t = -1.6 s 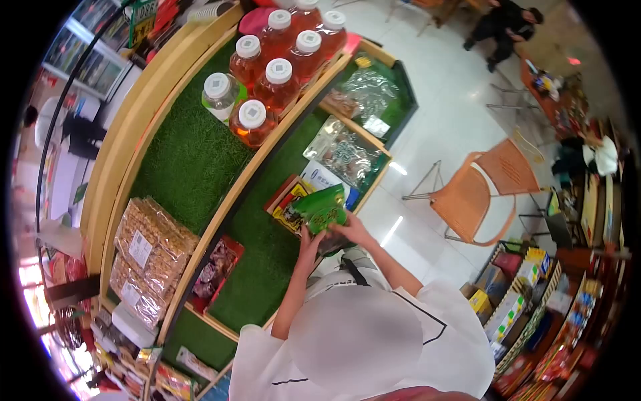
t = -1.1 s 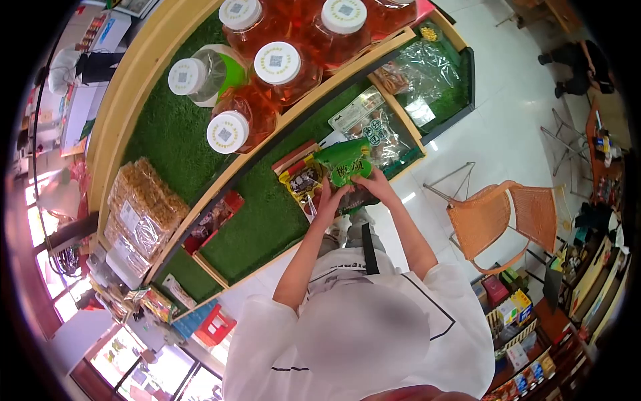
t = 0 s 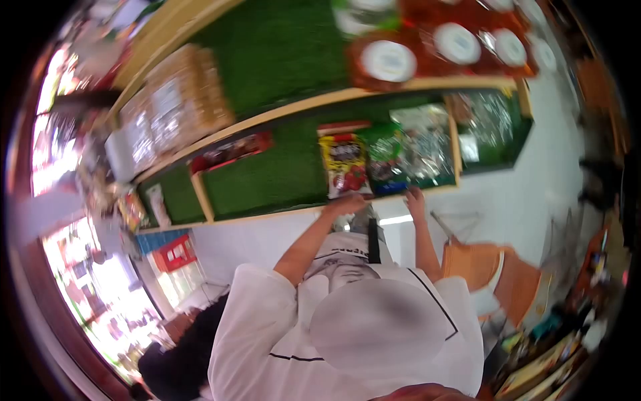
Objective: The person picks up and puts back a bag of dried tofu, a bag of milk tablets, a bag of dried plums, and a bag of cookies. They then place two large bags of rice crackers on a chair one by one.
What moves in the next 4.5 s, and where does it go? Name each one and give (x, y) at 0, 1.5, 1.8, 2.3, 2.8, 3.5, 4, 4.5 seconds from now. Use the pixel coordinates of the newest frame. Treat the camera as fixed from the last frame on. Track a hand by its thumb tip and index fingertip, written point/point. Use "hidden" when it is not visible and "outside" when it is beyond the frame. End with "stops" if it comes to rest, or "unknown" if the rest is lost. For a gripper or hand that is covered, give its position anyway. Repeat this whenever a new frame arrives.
clear bag of cookies with white label: hidden (157, 208) (157, 208) (157, 207) (162, 205) (208, 264) (252, 306) (285, 313)
left hand: (366, 207)/(364, 206) (216, 274)/(218, 273) (190, 252)/(191, 251) (149, 223)/(146, 222) (148, 226)/(150, 221) (188, 279)/(194, 266) (230, 316)/(239, 305) (264, 319)/(275, 306)
right hand: (407, 191)/(409, 187) (242, 214)/(246, 211) (240, 215)/(245, 213) (165, 220)/(169, 218) (153, 218)/(159, 213) (197, 280)/(205, 275) (237, 321)/(247, 320) (268, 326)/(277, 324)

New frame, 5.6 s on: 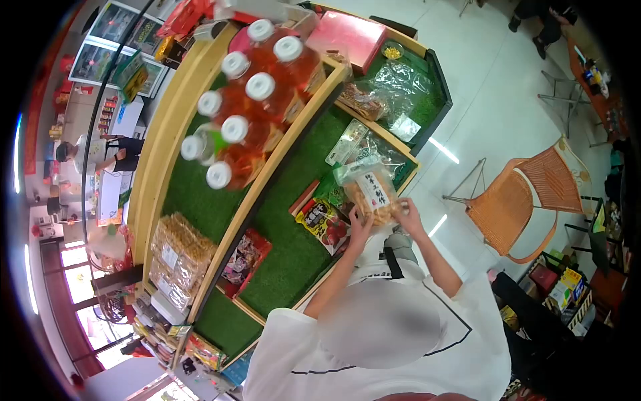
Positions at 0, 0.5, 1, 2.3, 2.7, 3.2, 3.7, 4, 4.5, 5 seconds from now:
clear bag of cookies with white label: (372, 192) (374, 157) stops
large yellow bag of rice crackers: (204, 351) (204, 351) (204, 351) (204, 351) (204, 351) (204, 351) (204, 351) (203, 353) (202, 358) (221, 365)
left hand: (372, 216)/(358, 207) (380, 214)/(374, 208) (342, 317)/(340, 314) (320, 379)/(324, 377) (308, 385)/(312, 383) (240, 380)/(242, 378) (223, 374)/(223, 374) (206, 363)/(205, 362) (202, 368)/(203, 367) (216, 375)/(217, 374)
right hand: (394, 212)/(400, 201) (404, 160)/(410, 151) (343, 230)/(343, 222) (261, 334)/(257, 327) (264, 340)/(263, 330) (255, 350)/(258, 346) (221, 357)/(224, 352) (204, 357)/(208, 349) (202, 362)/(204, 355) (235, 383)/(239, 380)

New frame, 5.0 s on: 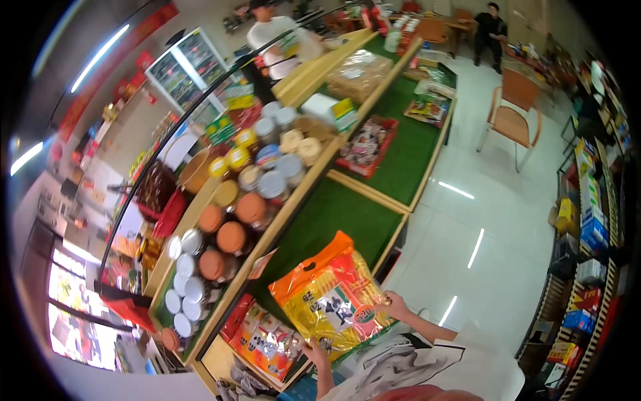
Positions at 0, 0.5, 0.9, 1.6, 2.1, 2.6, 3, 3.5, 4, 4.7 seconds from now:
large yellow bag of rice crackers: (333, 298) (467, 228) (483, 182) (527, 134) (537, 114) (531, 92) (525, 89) (518, 99) (515, 92) hidden
left hand: (311, 338)/(310, 341) (426, 248)/(418, 252) (448, 200)/(442, 203) (500, 141)/(494, 142) (515, 125)/(511, 126) (514, 103)/(509, 105) (510, 101)/(506, 103) (508, 113)/(504, 113) (508, 102)/(506, 103) (513, 196)/(511, 201)
right hand: (374, 308)/(380, 300) (490, 259)/(493, 260) (503, 219)/(505, 221) (535, 170)/(536, 174) (545, 147)/(547, 152) (541, 120)/(542, 125) (533, 114)/(535, 119) (527, 124)/(528, 127) (519, 113)/(519, 115) (483, 132)/(481, 134)

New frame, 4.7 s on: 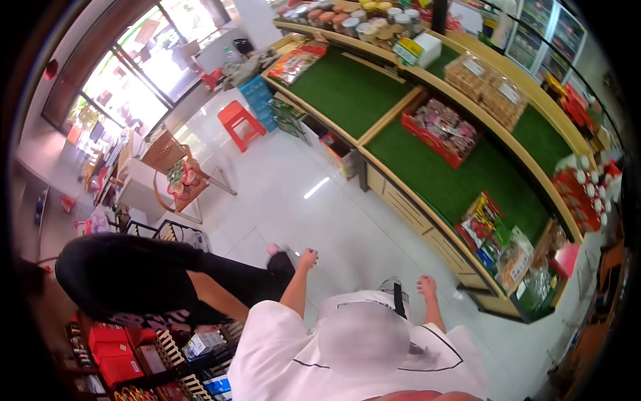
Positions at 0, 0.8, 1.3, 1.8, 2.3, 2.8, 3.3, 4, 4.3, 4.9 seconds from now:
large orange-red bag of rice crackers: (296, 62) (296, 62) (296, 62) (296, 62) (296, 62) (291, 64) (291, 62) (281, 75) (286, 108) (303, 158)
left hand: (316, 252)/(315, 253) (308, 261)/(310, 263) (284, 234)/(287, 239) (253, 123)/(255, 126) (253, 112)/(253, 115) (274, 63)/(272, 62) (274, 61)/(273, 64) (264, 71)/(268, 76) (280, 90)/(284, 95) (312, 130)/(316, 135)
right hand: (421, 277)/(421, 277) (391, 204)/(392, 207) (359, 169)/(362, 172) (315, 127)/(318, 130) (308, 101)/(309, 105) (288, 75)/(295, 80) (287, 70)/(293, 78) (268, 80)/(278, 86) (254, 111)/(258, 120) (264, 156)/(262, 166)

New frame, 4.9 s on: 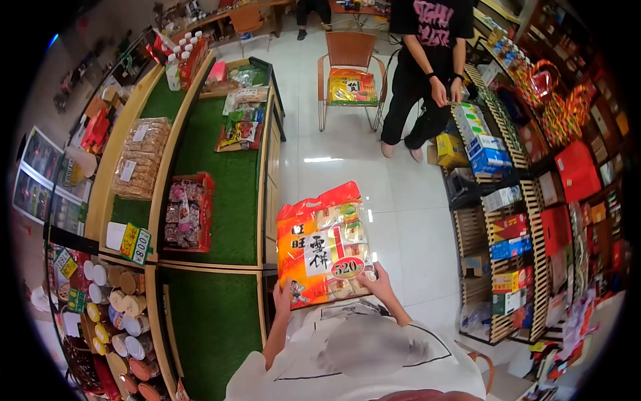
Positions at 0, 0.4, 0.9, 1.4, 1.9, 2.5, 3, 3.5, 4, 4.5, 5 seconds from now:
large orange-red bag of rice crackers: (322, 247) (329, 186) (340, 117) (352, 80) (352, 54) (353, 64) (351, 66) (343, 64) (342, 64) hidden hidden
left hand: (289, 280)/(289, 278) (295, 220)/(294, 221) (312, 142)/(312, 147) (329, 96)/(327, 101) (335, 65)/(334, 70) (342, 74)/(340, 78) (339, 79)/(335, 80) (330, 75)/(328, 78) (331, 147)/(331, 151) (329, 156)/(331, 160) (244, 135)/(243, 141)
right hand: (360, 277)/(368, 272) (365, 214)/(372, 212) (370, 133)/(375, 134) (376, 99)/(380, 100) (374, 70)/(377, 73) (369, 82)/(371, 84) (366, 83)/(370, 85) (352, 68)/(353, 71) (329, 105)/(329, 107) (281, 105)/(279, 108) (241, 122)/(237, 125)

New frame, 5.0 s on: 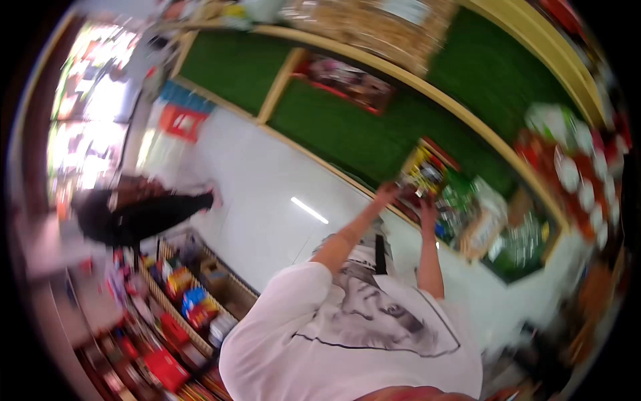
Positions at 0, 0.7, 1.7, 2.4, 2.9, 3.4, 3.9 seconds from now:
yellow and red bag of dried plums: (421, 176) (404, 176) (230, 133) (178, 103) (167, 88) (169, 73) (169, 62)
left hand: (401, 190)/(400, 184) (387, 175)/(387, 164) (217, 151)/(221, 148) (173, 116)/(175, 115) (165, 99)/(167, 96) (164, 85)/(167, 82) (168, 70)/(169, 66)
right hand: (422, 199)/(428, 189) (406, 177)/(405, 174) (227, 141)/(236, 132) (179, 106)/(184, 100) (165, 91)/(169, 87) (169, 77)/(173, 75) (168, 63)/(173, 60)

